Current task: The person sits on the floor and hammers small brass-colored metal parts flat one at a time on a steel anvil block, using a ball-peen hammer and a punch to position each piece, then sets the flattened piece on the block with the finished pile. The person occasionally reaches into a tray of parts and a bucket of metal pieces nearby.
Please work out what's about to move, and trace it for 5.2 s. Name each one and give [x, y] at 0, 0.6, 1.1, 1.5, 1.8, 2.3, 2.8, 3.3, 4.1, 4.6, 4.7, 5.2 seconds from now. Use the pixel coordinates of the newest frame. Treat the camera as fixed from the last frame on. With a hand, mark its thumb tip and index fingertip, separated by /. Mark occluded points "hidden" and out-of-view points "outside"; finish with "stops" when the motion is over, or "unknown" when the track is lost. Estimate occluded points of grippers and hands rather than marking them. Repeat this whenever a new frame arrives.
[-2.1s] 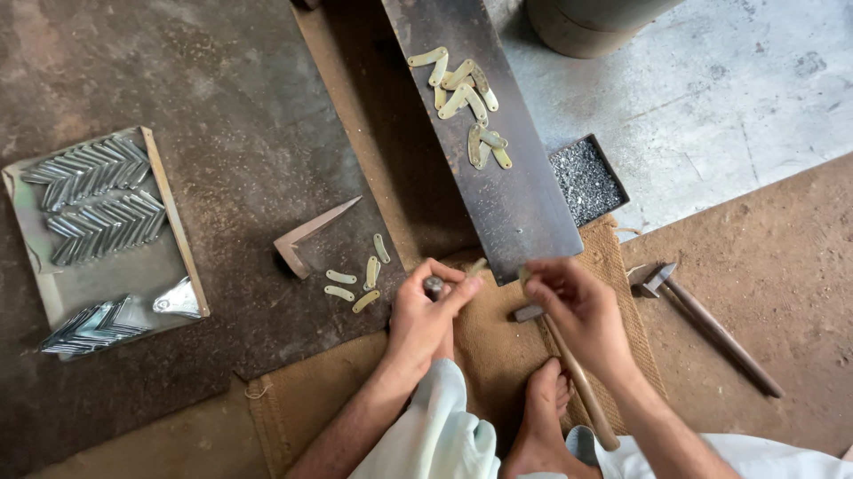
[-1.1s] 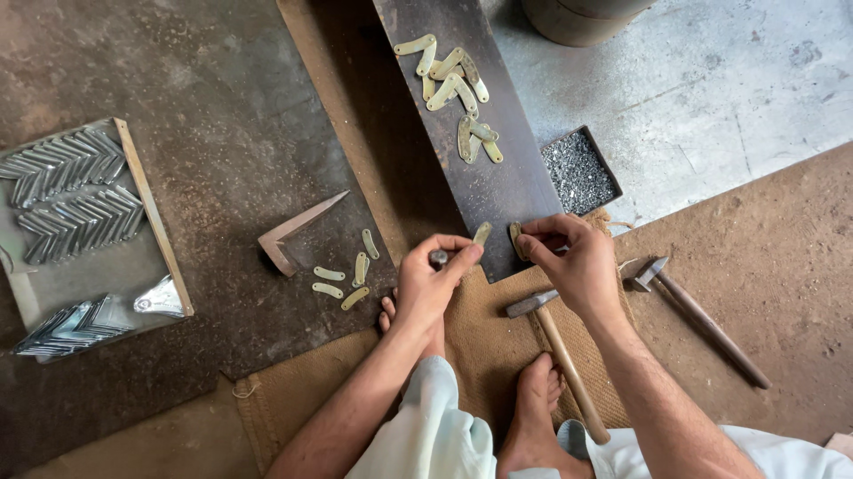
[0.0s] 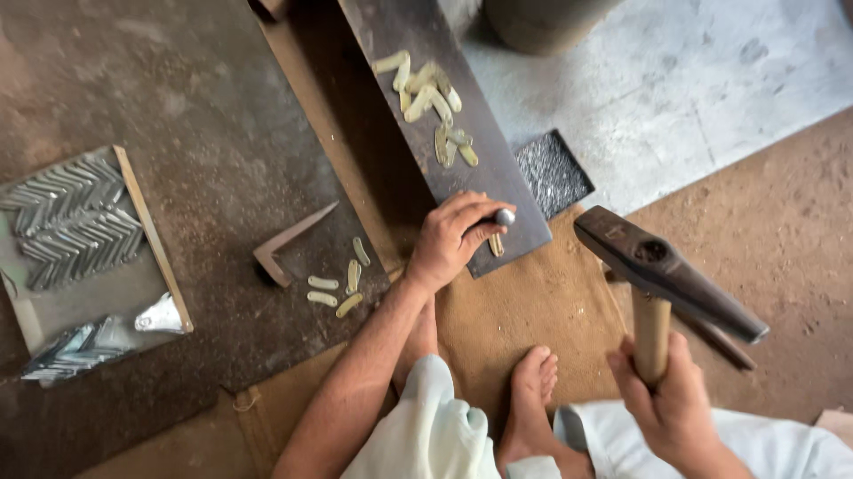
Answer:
hammer with light wooden handle: [652, 326] [541, 249] [530, 249] [566, 252] [547, 258] [510, 249] [563, 251] [618, 241] [546, 252] [583, 291] [598, 294] [550, 258]
steel punch: [503, 218] [434, 219] [433, 214] [442, 232] [432, 232] [436, 228] [412, 247] [438, 224] [450, 217] [490, 203] [495, 209] [425, 221]
curved brass link plate: hidden [467, 205] [467, 204] [462, 231] [463, 218] [466, 216] [459, 211] [474, 224] [482, 219] [490, 230] [490, 233] [479, 218]
left hand: [504, 228]/[509, 204] [472, 221]/[451, 211] [469, 221]/[452, 205] [442, 220]/[454, 218] [471, 235]/[444, 215] [474, 235]/[465, 220] [420, 229]/[434, 204] [474, 231]/[459, 226] [487, 227]/[460, 215] [503, 214]/[503, 192] [504, 218]/[503, 195] [464, 223]/[441, 220]
right hand: [611, 359]/[634, 349] [544, 300]/[574, 307] [538, 291]/[562, 294] [572, 301]/[583, 309] [566, 319]/[580, 269] [544, 304]/[542, 254] [569, 299]/[576, 260] [574, 247]/[582, 245] [556, 295]/[557, 250] [596, 342]/[597, 302] [600, 332]/[593, 301] [549, 297]/[553, 305]

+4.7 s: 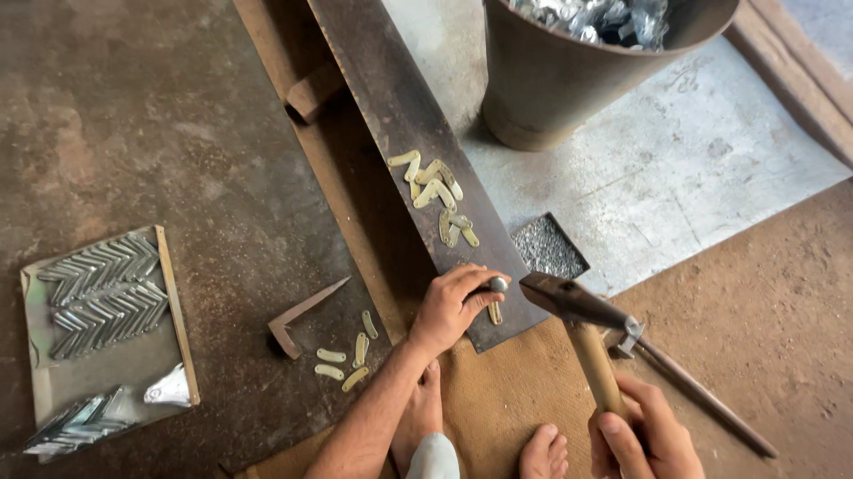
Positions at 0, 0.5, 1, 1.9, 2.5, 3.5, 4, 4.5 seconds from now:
hammer with light wooden handle: [597, 370] [548, 334] [559, 347] [563, 313] [563, 332] [555, 427] stops
steel punch: [496, 286] [432, 296] [453, 304] [454, 308] [455, 302] [420, 245] [303, 355] hidden
curved brass link plate: [496, 313] [496, 313] [496, 313] [496, 313] [496, 313] [455, 231] hidden hidden
curved brass link plate: [492, 309] [482, 294] [487, 296] [487, 297] [488, 292] [447, 223] hidden hidden
left hand: [504, 295]/[503, 273] [468, 298]/[447, 295] [480, 302]/[453, 295] [477, 296]/[452, 291] [479, 300]/[452, 294] [438, 235]/[431, 240] [327, 342]/[319, 341] [324, 375]/[318, 368]
right hand: [604, 410]/[595, 377] [552, 372]/[557, 380] [560, 366]/[573, 362] [574, 337]/[579, 328] [565, 356]/[574, 364] [561, 431]/[571, 424] [540, 271]/[538, 264] [583, 262]/[581, 258]

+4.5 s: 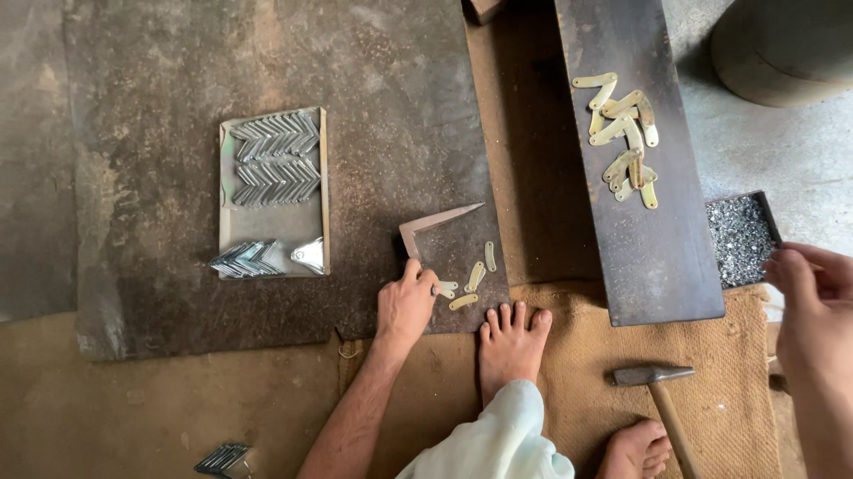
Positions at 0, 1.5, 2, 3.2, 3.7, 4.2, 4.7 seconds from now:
hammer with light wooden handle: [673, 430] [673, 430] [673, 430] [699, 347] [711, 334] [714, 370] [721, 375]
steel punch: hidden [511, 336] [520, 324] [586, 242] [566, 261] [581, 274] [588, 223]
curved brass link plate: [448, 285] [659, 302] [644, 294] [661, 291] stops
curved brass link plate: [444, 291] [554, 343] [564, 320] [633, 252] [604, 254] [628, 278] [634, 278]
left hand: [434, 288]/[430, 280] [545, 360]/[536, 342] [556, 335]/[551, 329] [624, 264]/[592, 242] [607, 273]/[586, 262] [620, 289]/[603, 284] [626, 231]/[616, 221]
right hand: [786, 263]/[785, 258] [667, 307]/[673, 298] [637, 300]/[639, 276] [679, 397]/[710, 405] [693, 372]/[702, 396] [714, 429]/[738, 372] [724, 435]/[743, 385]

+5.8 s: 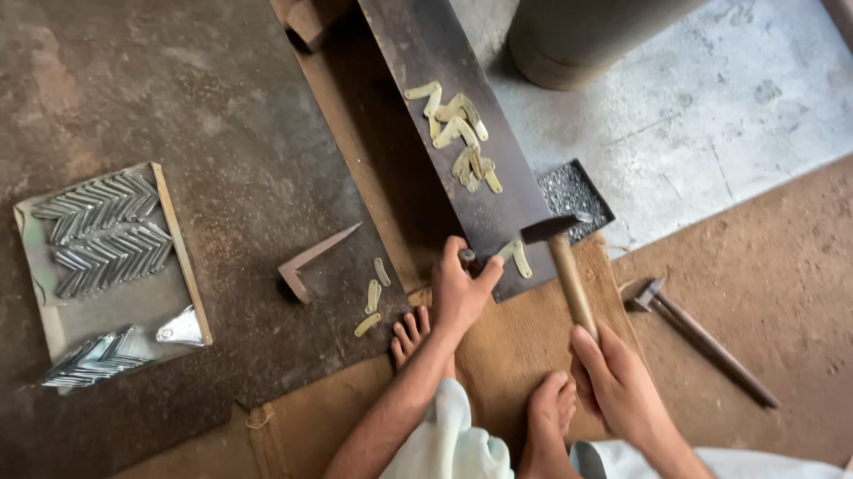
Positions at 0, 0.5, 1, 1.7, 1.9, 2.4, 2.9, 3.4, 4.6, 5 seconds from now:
hammer with light wooden handle: [574, 289] [566, 291] [561, 299] [603, 317] [598, 298] [565, 380] [555, 388] stops
steel punch: [467, 257] [472, 254] [473, 257] [475, 256] [472, 254] [441, 231] [361, 265] [354, 325] [422, 326] [430, 308]
curved brass link plate: [521, 259] [521, 259] [521, 259] [521, 259] [521, 259] [489, 216] [479, 160] stops
curved brass link plate: [507, 250] [508, 252] [509, 252] [511, 252] [508, 250] [473, 212] [461, 160] stops
curved brass link plate: [373, 295] [373, 295] [373, 295] [373, 295] [373, 295] [373, 295] [373, 294] [373, 294] [521, 262] [516, 260]
curved brass link plate: [367, 325] [367, 325] [367, 325] [367, 325] [367, 325] [367, 325] [367, 325] hidden [462, 306] [470, 285]
left hand: [499, 259]/[473, 256] [501, 258]/[472, 253] [503, 257]/[472, 250] [501, 259]/[470, 254] [503, 257]/[474, 250] [466, 223]/[460, 229] [385, 252]/[374, 248] [375, 313]/[363, 315] [456, 320]/[449, 317] [466, 304]/[459, 301]
right hand: [579, 335]/[577, 360] [587, 335]/[601, 344] [580, 340]/[579, 362] [587, 341]/[583, 364] [598, 335]/[592, 356] [595, 393]/[608, 417] [563, 354]/[552, 332] [516, 250]/[515, 237] [525, 267]/[525, 250] [516, 264]/[515, 244]

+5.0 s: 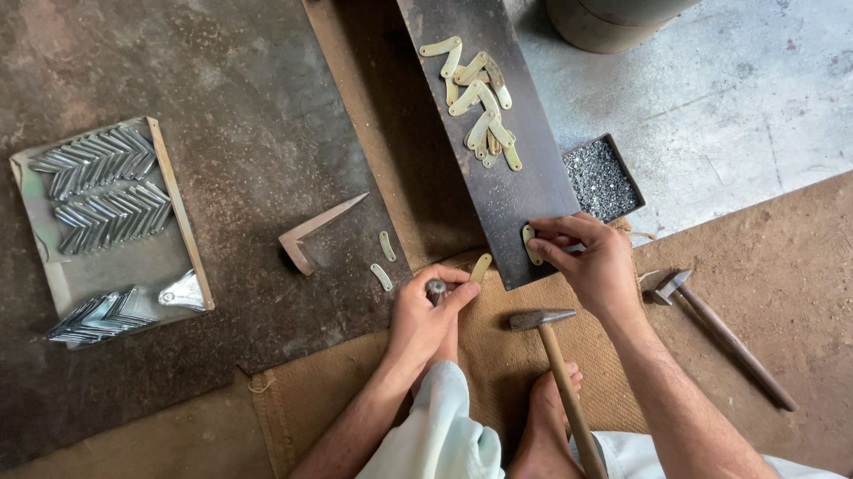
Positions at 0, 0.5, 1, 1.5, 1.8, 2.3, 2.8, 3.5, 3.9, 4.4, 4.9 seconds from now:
hammer with light wooden handle: [562, 381] [562, 381] [618, 337] [568, 258] [576, 252] [603, 298] [596, 288] [607, 302] [698, 350] [621, 304] [615, 298]
steel punch: [436, 289] [462, 231] [470, 212] [473, 209] [469, 212] [480, 239] [474, 229] [528, 218] [542, 226] [507, 204] [481, 233]
curved brass link plate: [480, 269] [507, 215] [509, 210] [510, 210] [511, 207] [524, 232] [526, 229] hidden hidden [521, 238] [530, 234]
left hand: [474, 287]/[467, 283] [505, 232]/[478, 226] [509, 220]/[485, 212] [509, 220]/[483, 204] [507, 221]/[484, 208] [514, 242]/[502, 239] [515, 236]/[485, 228] [543, 232]/[545, 207] [549, 242]/[554, 215] [523, 220]/[523, 206] [522, 244]/[484, 230]
right hand: [531, 248]/[532, 226] [555, 286]/[594, 246] [602, 389]/[621, 379] [573, 319]/[595, 330] [576, 304]/[590, 320] [603, 350]/[616, 374] [596, 340]/[609, 359] [599, 357]/[628, 376] [664, 390]/[654, 399] [625, 362]/[622, 359] [611, 338]/[607, 363]

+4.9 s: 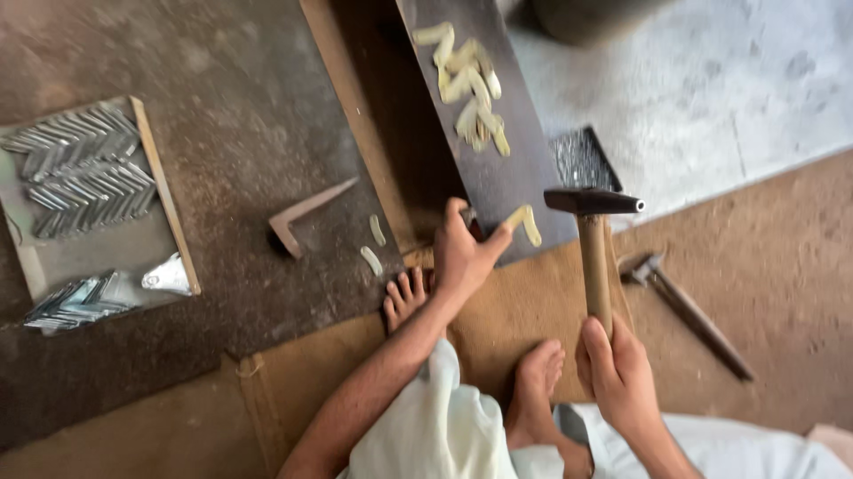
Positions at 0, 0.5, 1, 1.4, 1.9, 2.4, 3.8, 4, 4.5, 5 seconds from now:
hammer with light wooden handle: [596, 273] [601, 257] [594, 269] [570, 266] [597, 346] [571, 350] stops
steel punch: [469, 217] [473, 215] [471, 214] [471, 215] [443, 223] [430, 135] [377, 246] [436, 278] [446, 253] [456, 229]
curved brass link plate: [532, 226] [532, 226] [532, 226] [532, 226] [491, 209] [492, 113] stops
curved brass link plate: [516, 218] [516, 216] [515, 217] [514, 220] [474, 204] [474, 110] stops
curved brass link plate: [377, 229] [377, 229] [377, 229] [377, 229] [377, 229] [377, 229] [406, 234] [480, 270] [526, 234] [526, 232]
pale curved link plate: [372, 261] [372, 261] [372, 261] [372, 261] [372, 261] hidden [400, 243] [474, 287] [492, 230] [492, 230]
left hand: [508, 228]/[471, 215] [509, 227]/[470, 211] [508, 227]/[471, 215] [505, 226]/[473, 215] [467, 211]/[459, 214] [461, 128]/[446, 123] [406, 244]/[397, 243] [467, 283]/[456, 278] [471, 216]/[486, 215] [494, 239]/[458, 215]
right hand: [591, 313]/[588, 337] [597, 314]/[588, 334] [594, 324]/[600, 324] [563, 323]/[568, 349] [590, 391]/[610, 420] [567, 201]/[570, 184] [501, 279]/[506, 264] [487, 287]/[486, 262] [528, 237]/[531, 219] [524, 235]/[526, 213]

